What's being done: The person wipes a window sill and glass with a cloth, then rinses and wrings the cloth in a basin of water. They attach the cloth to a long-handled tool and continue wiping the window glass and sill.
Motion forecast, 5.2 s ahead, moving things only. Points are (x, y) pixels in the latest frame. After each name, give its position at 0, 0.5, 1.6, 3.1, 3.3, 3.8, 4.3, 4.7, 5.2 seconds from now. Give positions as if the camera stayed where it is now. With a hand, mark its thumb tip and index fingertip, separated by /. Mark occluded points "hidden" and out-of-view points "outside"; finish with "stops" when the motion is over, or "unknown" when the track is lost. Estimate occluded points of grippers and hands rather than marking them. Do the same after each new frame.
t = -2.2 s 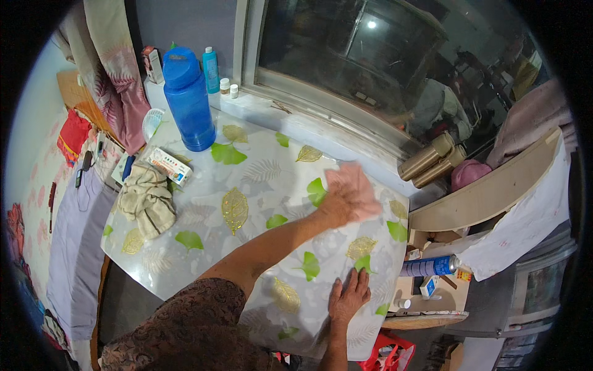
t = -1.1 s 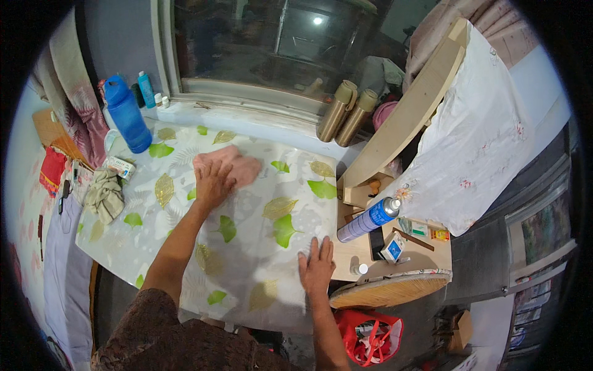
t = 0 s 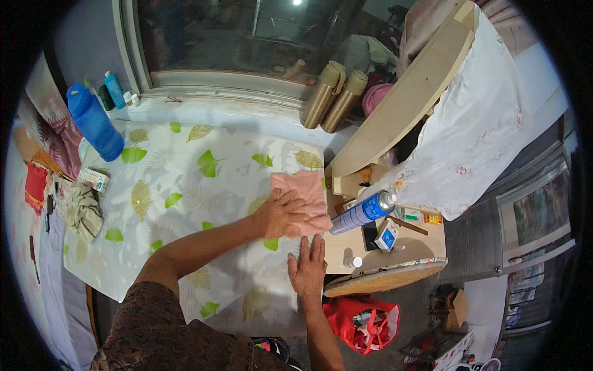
pink cleaning cloth: (302, 201) (312, 158) (281, 220) (269, 275) (278, 218) (298, 308) (163, 291) (194, 275) (287, 202)
left hand: (296, 229)/(308, 214) (321, 176)/(320, 163) (280, 255)/(292, 241) (259, 288)/(268, 268) (277, 241)/(281, 224) (284, 339)/(299, 330) (155, 317)/(161, 302) (176, 295)/(188, 284) (282, 223)/(292, 206)
right hand: (291, 257)/(307, 238) (290, 260)/(305, 241) (306, 251)/(317, 235) (331, 306)/(337, 292) (332, 315)/(336, 303) (339, 319)/(345, 306) (309, 296)/(323, 285) (308, 297)/(323, 286) (301, 298)/(317, 287)

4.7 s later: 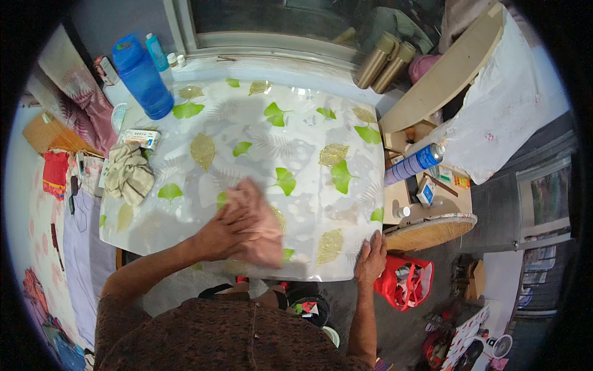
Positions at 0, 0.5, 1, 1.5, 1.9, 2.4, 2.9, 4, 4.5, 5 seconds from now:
pink cleaning cloth: (257, 225) (345, 153) (324, 227) (314, 201) (323, 205) (238, 136) (303, 118) (430, 87) (452, 70) (419, 82)
left hand: (240, 247)/(255, 234) (343, 172)/(352, 156) (315, 254)/(327, 243) (283, 165)/(282, 151) (330, 244)/(342, 225) (249, 145)/(246, 124) (314, 127)/(314, 108) (435, 78)/(431, 74) (455, 85)/(458, 74) (429, 90)/(425, 79)
right hand: (367, 243)/(379, 232) (361, 244)/(375, 233) (361, 242)/(375, 231) (364, 241)/(378, 230) (364, 241)/(377, 231) (359, 242)/(373, 230) (358, 245)/(373, 233) (355, 248)/(369, 236) stops

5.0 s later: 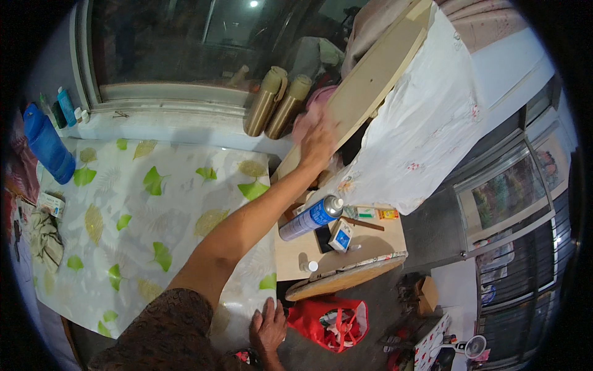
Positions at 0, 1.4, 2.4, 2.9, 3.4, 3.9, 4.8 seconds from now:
pink cleaning cloth: (315, 122) (293, 194) (233, 126) (162, 115) (235, 131) (186, 115) (125, 106)
left hand: (330, 130)/(327, 116) (300, 202)/(294, 191) (238, 140)/(242, 130) (164, 124)/(165, 110) (242, 139)/(246, 137) (173, 106)/(167, 101) (128, 112)/(125, 109)

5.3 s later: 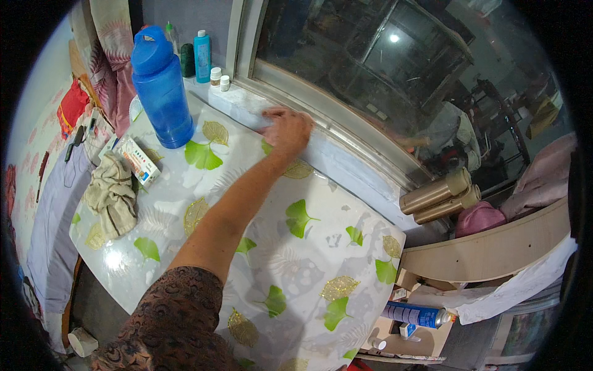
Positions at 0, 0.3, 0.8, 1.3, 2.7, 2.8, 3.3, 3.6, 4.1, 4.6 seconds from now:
pink cleaning cloth: (281, 121) (303, 127) (254, 90) (284, 102) (350, 130) (351, 131) (412, 161) (398, 162) (399, 163) (368, 139)
left hand: (301, 124)/(294, 117) (317, 138)/(319, 132) (268, 103)/(248, 77) (283, 99)/(283, 92) (363, 149)/(362, 141) (366, 150)/(364, 142) (407, 171)/(416, 163) (403, 178)/(404, 169) (399, 187)/(400, 180) (374, 154)/(383, 145)

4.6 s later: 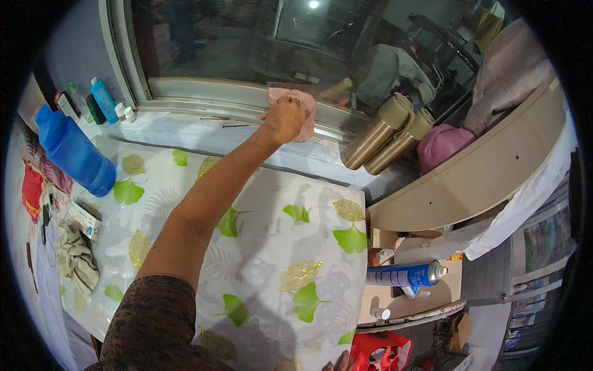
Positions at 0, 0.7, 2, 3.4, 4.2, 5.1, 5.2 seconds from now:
pink cleaning cloth: (295, 109) (302, 114) (169, 92) (257, 98) (302, 88) (272, 34) (298, 56)
left hand: (306, 123)/(313, 111) (292, 122)/(303, 112) (170, 108)/(161, 96) (252, 103)/(248, 93) (296, 77)/(296, 74) (268, 39)/(271, 31) (286, 49)/(293, 40)

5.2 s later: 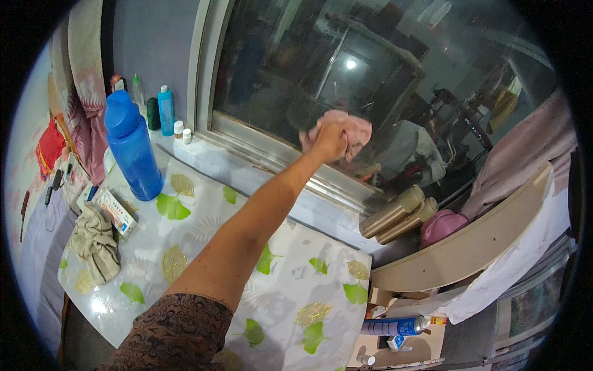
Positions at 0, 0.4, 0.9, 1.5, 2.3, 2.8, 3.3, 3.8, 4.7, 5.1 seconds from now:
pink cleaning cloth: (341, 134) (334, 195) (307, 279) outside outside outside outside outside hidden outside
left hand: (332, 125)/(340, 119) (334, 177)/(347, 171) (277, 262)/(309, 254) outside outside outside outside outside unknown

